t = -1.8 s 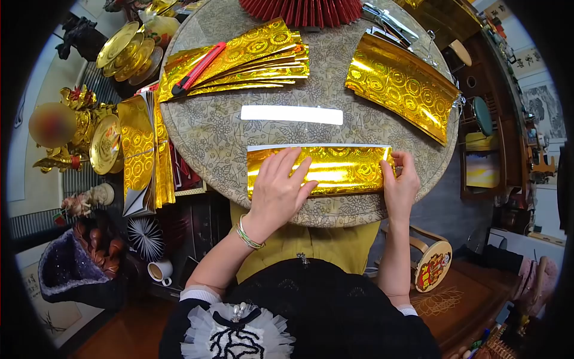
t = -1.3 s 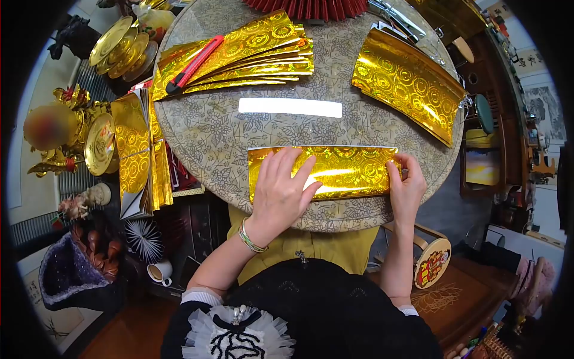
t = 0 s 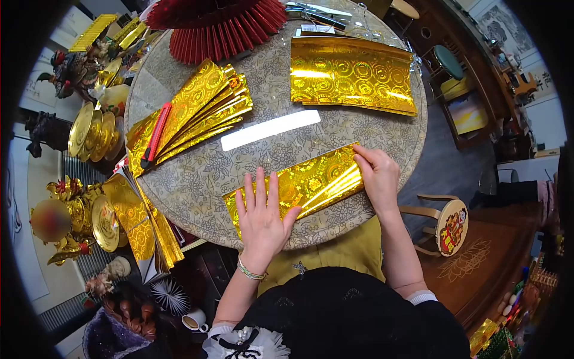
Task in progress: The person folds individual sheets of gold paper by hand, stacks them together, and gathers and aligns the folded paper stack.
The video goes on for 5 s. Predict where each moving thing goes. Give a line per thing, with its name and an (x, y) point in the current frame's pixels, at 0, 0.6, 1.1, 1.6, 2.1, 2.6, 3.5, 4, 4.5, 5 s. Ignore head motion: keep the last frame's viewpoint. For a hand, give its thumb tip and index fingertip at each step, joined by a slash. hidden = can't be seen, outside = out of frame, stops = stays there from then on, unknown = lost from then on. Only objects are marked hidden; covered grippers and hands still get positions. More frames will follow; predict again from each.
gold foil paper sheet: (296, 189) (296, 192) (303, 197) (310, 203) (315, 202) (315, 204) (315, 205) (307, 207) stops
right hand: (360, 157)/(360, 146) (358, 156)/(360, 140) (324, 195)/(323, 178) (302, 214)/(294, 180) (314, 215)/(309, 172) (314, 207)/(314, 164) (313, 207)/(313, 164) (318, 206)/(314, 167) (342, 197)/(339, 153) (354, 197)/(351, 152)

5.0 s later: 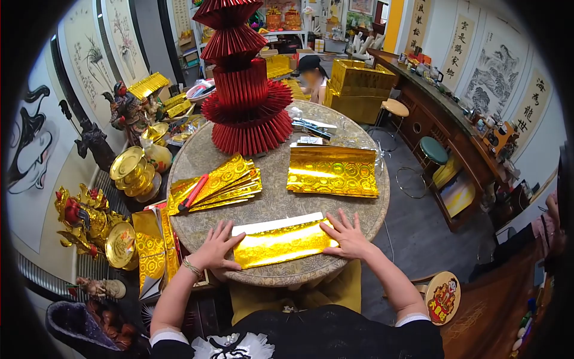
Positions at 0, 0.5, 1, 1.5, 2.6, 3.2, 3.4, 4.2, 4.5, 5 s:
gold foil paper sheet: (284, 244) (288, 242) (288, 240) (284, 240) (205, 185) (214, 182) stops
gold foil paper sheet: (333, 171) (333, 171) (333, 171) (333, 171) (333, 171) (333, 171) (332, 173) (328, 161) (290, 230) (285, 226)
red utility knife: (193, 193) (193, 193) (193, 193) (193, 193) (151, 184) (198, 193) stops
left hand: (241, 272)/(243, 235) (285, 267)/(274, 228) (283, 261)/(275, 230) (266, 259)/(273, 243) (157, 191)/(152, 192) (255, 253)/(250, 240) (252, 250)/(249, 242) (247, 245)/(249, 241) (245, 221)/(254, 217) (238, 215)/(242, 211)
right hand: (323, 254)/(322, 223) (323, 254)/(323, 223) (301, 254)/(294, 242) (302, 254)/(294, 243) (222, 207)/(215, 188) (313, 228)/(313, 226) (341, 192)/(342, 187) (346, 172)/(344, 170) (313, 257)/(311, 255) (334, 203)/(343, 183)

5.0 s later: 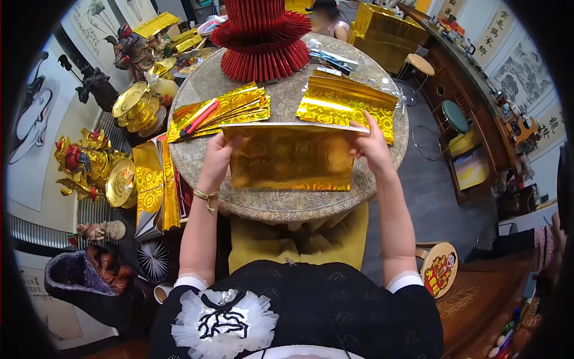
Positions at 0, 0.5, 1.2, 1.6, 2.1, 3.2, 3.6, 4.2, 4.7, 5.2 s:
gold foil paper sheet: (291, 157) (286, 185) (284, 177) (286, 180) (286, 181) (285, 182) (285, 182) (284, 181) (288, 174) (284, 173)
left hand: (239, 138)/(244, 133) (231, 210)/(240, 206) (270, 182)/(268, 168) (273, 177)/(270, 160) (274, 179)/(270, 162) (275, 187)/(274, 164) (275, 188)/(276, 165) (276, 189)/(278, 164) (278, 188)/(278, 163) (275, 192)/(276, 167)
right hand: (349, 135)/(360, 117) (347, 189)/(338, 183) (325, 157)/(346, 132) (326, 155)/(348, 131) (326, 155)/(347, 132) (333, 157)/(334, 152) (333, 157)/(334, 151) (333, 156)/(334, 150) (277, 223)/(281, 189) (325, 193)/(341, 175)

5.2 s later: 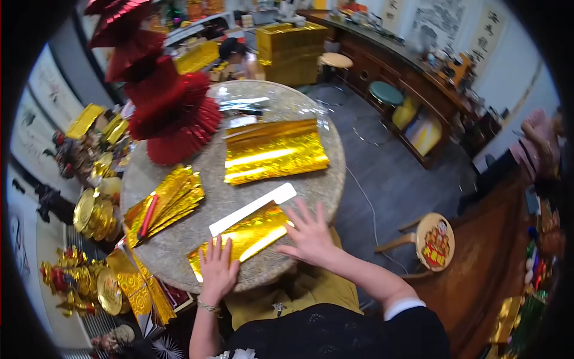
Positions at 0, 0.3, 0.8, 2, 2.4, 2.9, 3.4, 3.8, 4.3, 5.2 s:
gold foil paper sheet: (239, 240) (241, 237) (247, 235) (250, 234) (245, 233) (245, 234) (246, 234) (246, 234) (246, 234) (239, 241)
left hand: (236, 264)/(227, 242) (229, 258)/(218, 240) (233, 263)/(214, 238) (222, 261)/(210, 240) (223, 264)/(213, 241) (224, 268)/(216, 245) (220, 264)/(214, 242) (221, 264)/(215, 242) (220, 263)/(214, 241) (229, 268)/(215, 245)
right hand: (278, 249)/(286, 225) (224, 261)/(215, 239) (226, 267)/(217, 229) (230, 266)/(222, 230) (232, 267)/(221, 230) (234, 268)/(222, 229) (453, 121)/(478, 103) (440, 195)/(448, 192) (486, 161)/(475, 162) (260, 250)/(254, 215)

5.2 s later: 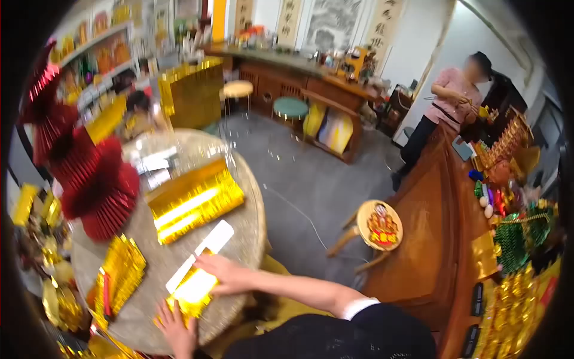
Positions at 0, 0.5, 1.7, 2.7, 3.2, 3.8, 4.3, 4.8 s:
right hand: (211, 296)/(193, 265) (212, 303)/(197, 271) (212, 302)/(195, 271) (199, 317)/(177, 281) (198, 318)/(177, 280) (198, 318)/(175, 280) (200, 319)/(175, 285) unknown

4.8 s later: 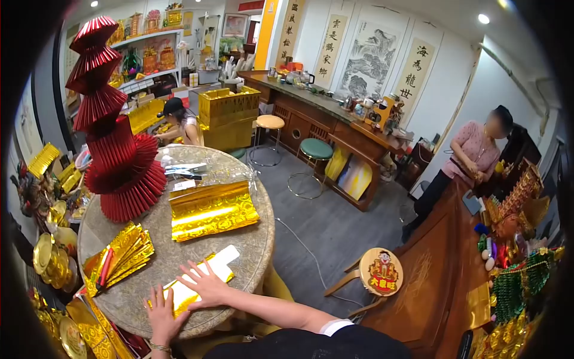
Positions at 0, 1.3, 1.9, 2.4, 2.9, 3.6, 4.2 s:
gold foil paper sheet: (190, 288) (198, 288) (196, 286) (191, 287) (189, 287) (157, 299) (105, 257)
left hand: (188, 314)/(168, 290) (183, 310)/(166, 289) (188, 314)/(166, 289) (190, 313)/(168, 291) (188, 312)/(164, 289) (167, 306)/(163, 298) (106, 277)/(101, 273)

